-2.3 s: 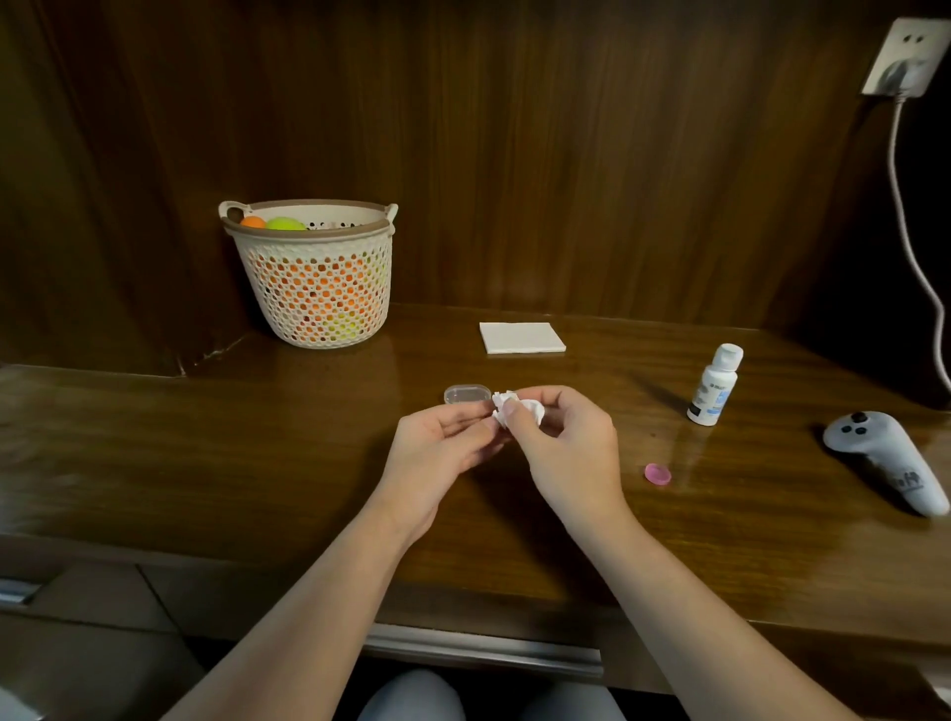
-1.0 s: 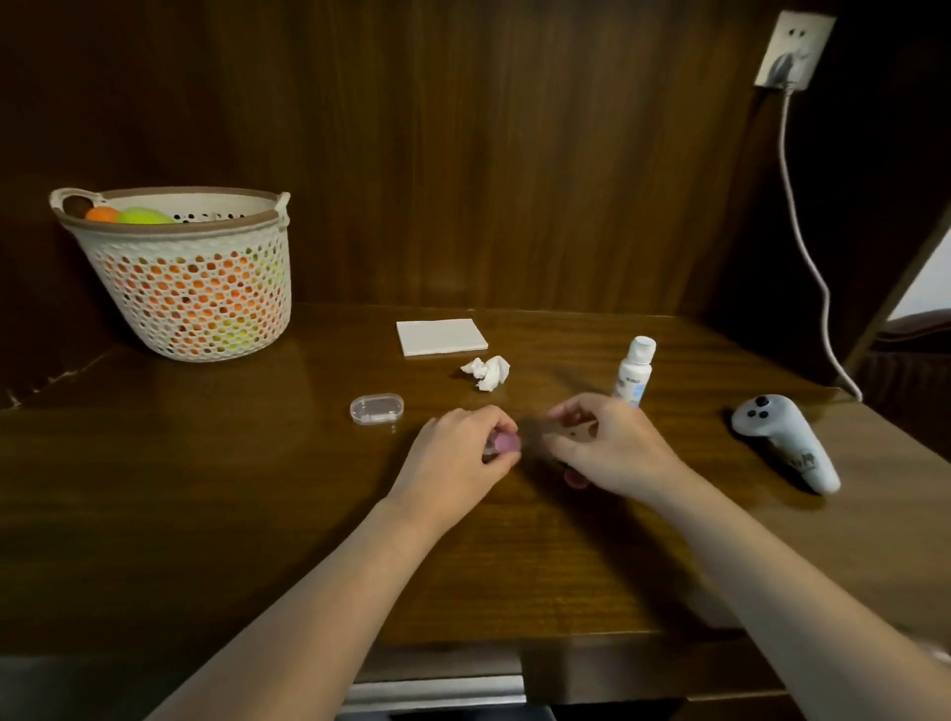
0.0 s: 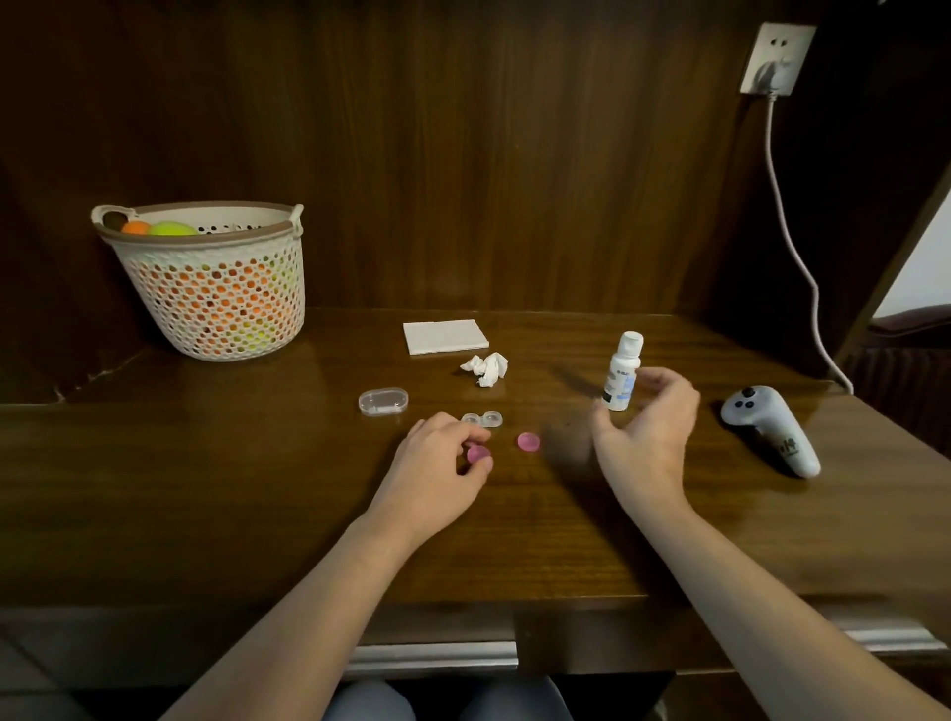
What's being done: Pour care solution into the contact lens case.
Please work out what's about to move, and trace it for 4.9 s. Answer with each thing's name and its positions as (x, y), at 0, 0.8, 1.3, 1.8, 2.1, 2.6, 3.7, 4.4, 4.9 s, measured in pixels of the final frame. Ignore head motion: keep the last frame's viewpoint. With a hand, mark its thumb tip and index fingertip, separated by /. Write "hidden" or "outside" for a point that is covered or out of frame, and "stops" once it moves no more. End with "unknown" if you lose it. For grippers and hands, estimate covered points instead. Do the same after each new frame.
pink lens case cap: (477, 453) hidden hidden hidden hidden (428, 432) stops
clear two-well contact lens case: (481, 421) (481, 421) (481, 421) (481, 421) (481, 421) (481, 421) (481, 421) (489, 479) (484, 487)
white care solution bottle: (623, 373) (568, 385) (453, 431) (451, 436) (462, 435) (438, 416) (548, 396) (585, 406) (568, 411)
left hand: (490, 452)/(490, 423) (484, 441)/(483, 408) (479, 449)/(472, 413) (478, 439)/(470, 415) (481, 445)/(477, 417) (454, 419)/(450, 393) (465, 419)/(452, 382) (496, 470)/(498, 454) (490, 477)/(489, 458)
right hand: (595, 403)/(641, 372) (555, 379)/(585, 366) (462, 392)/(479, 382) (463, 376)/(509, 436) (489, 363)/(520, 431) (499, 347)/(475, 411) (539, 369)/(552, 369) (595, 398)/(588, 403) (578, 377)/(562, 394)

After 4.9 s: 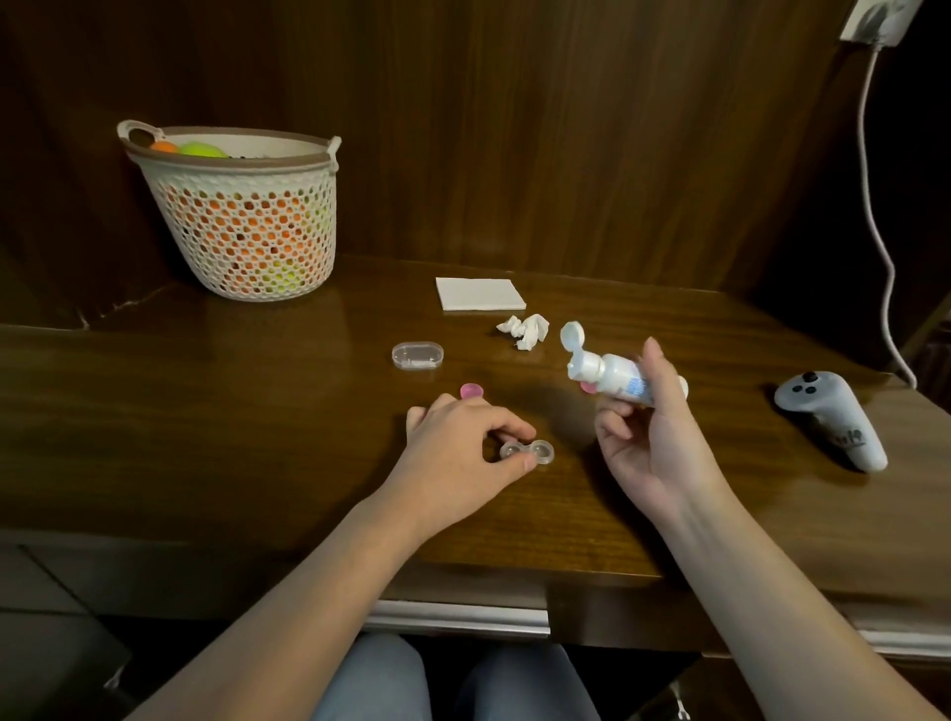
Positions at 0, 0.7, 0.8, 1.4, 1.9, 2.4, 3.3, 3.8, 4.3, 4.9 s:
white care solution bottle: (624, 379) (591, 417) (596, 417) (596, 415) (596, 418) (593, 418) (591, 417) (601, 397) (595, 390) (595, 400)
left hand: (533, 442)/(531, 422) (544, 451)/(517, 382) (542, 452)/(514, 378) stops
right hand: (642, 343)/(614, 361) (603, 347)/(592, 374) (601, 351)/(594, 374) (587, 361)/(593, 369) (588, 365)/(595, 372) (590, 364)/(599, 378) (590, 365)/(598, 377) (609, 358)/(608, 361) (605, 368)/(597, 355) (608, 377)/(591, 367)

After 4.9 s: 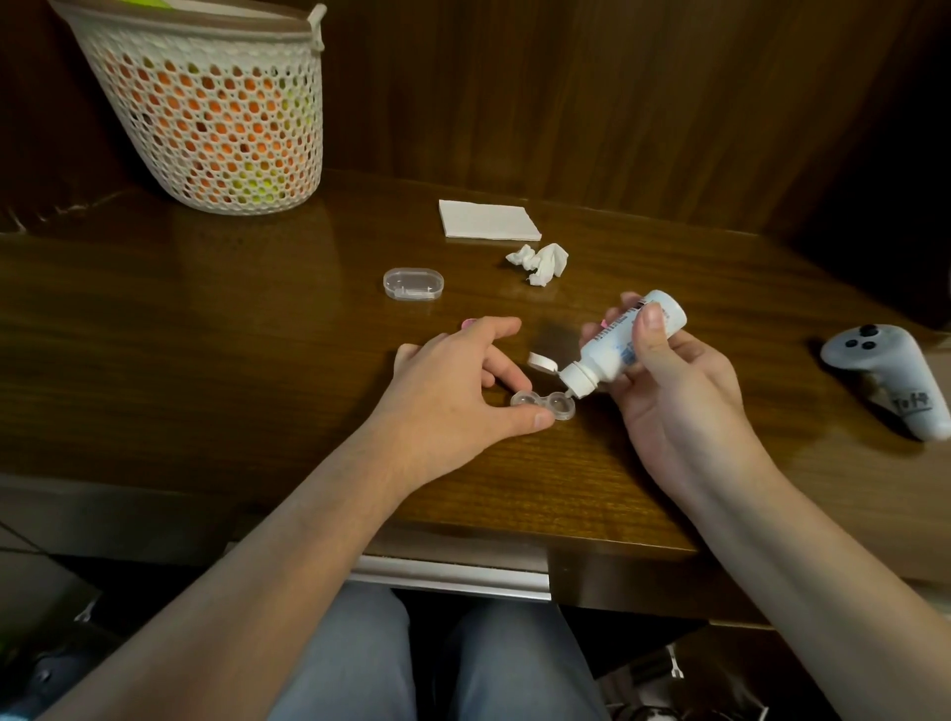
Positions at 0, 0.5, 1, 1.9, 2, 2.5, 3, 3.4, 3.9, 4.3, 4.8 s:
white care solution bottle: (623, 342) (619, 342) (619, 341) (642, 329) (653, 326) (609, 318) (588, 337) stops
left hand: (557, 403)/(523, 310) (557, 404)/(523, 312) (557, 404)/(523, 311) (560, 403)/(523, 304) (553, 406)/(516, 300) (526, 415)/(491, 290) (522, 405)/(481, 286) (528, 407)/(488, 296) (521, 407)/(482, 295) stops
right hand: (642, 315)/(620, 303) (641, 313)/(621, 299) (640, 311)/(620, 297) (670, 298)/(649, 290) (691, 298)/(665, 288) (631, 292)/(618, 289) (599, 315)/(597, 313) stops

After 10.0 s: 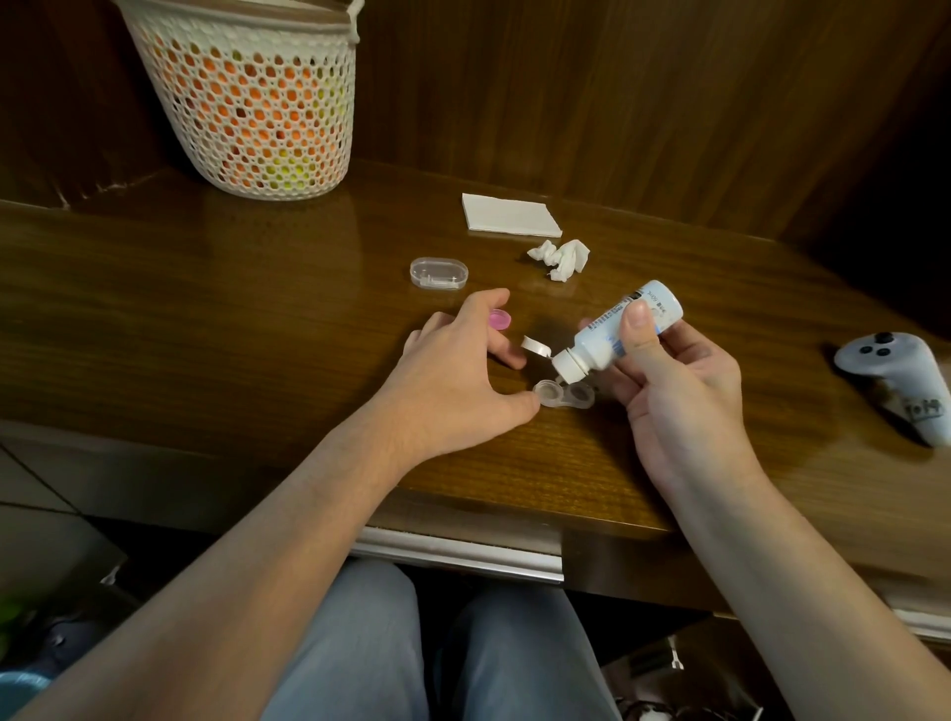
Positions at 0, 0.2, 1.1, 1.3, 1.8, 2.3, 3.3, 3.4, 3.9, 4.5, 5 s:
white care solution bottle: (617, 332) (621, 326) (648, 332) stops
right hand: (632, 311)/(629, 303) (639, 303)/(626, 303) (669, 309)/(655, 307) (667, 311)/(654, 308) stops

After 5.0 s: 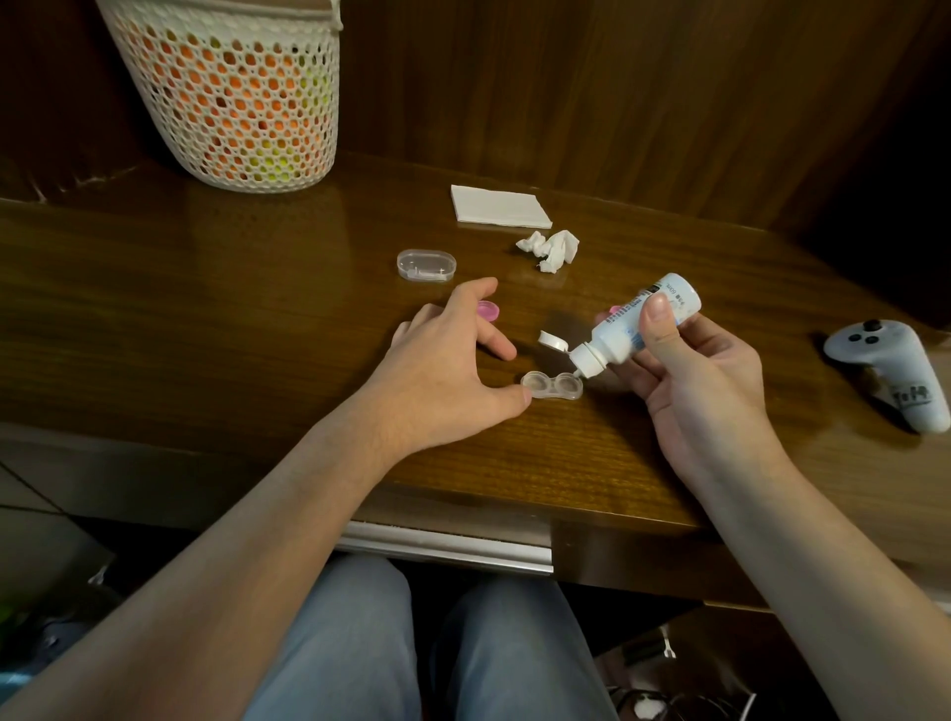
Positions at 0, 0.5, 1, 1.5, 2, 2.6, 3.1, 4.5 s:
white care solution bottle: (635, 324) (635, 325) (637, 324) (654, 313) (608, 317) stops
left hand: (532, 383)/(496, 279) (530, 385)/(496, 281) (532, 382)/(494, 276) (533, 384)/(496, 278) (508, 384)/(487, 267) stops
right hand: (653, 305)/(646, 297) (652, 307)/(647, 297) (654, 304)/(648, 297) (685, 285)/(661, 293) (626, 294)/(612, 295) stops

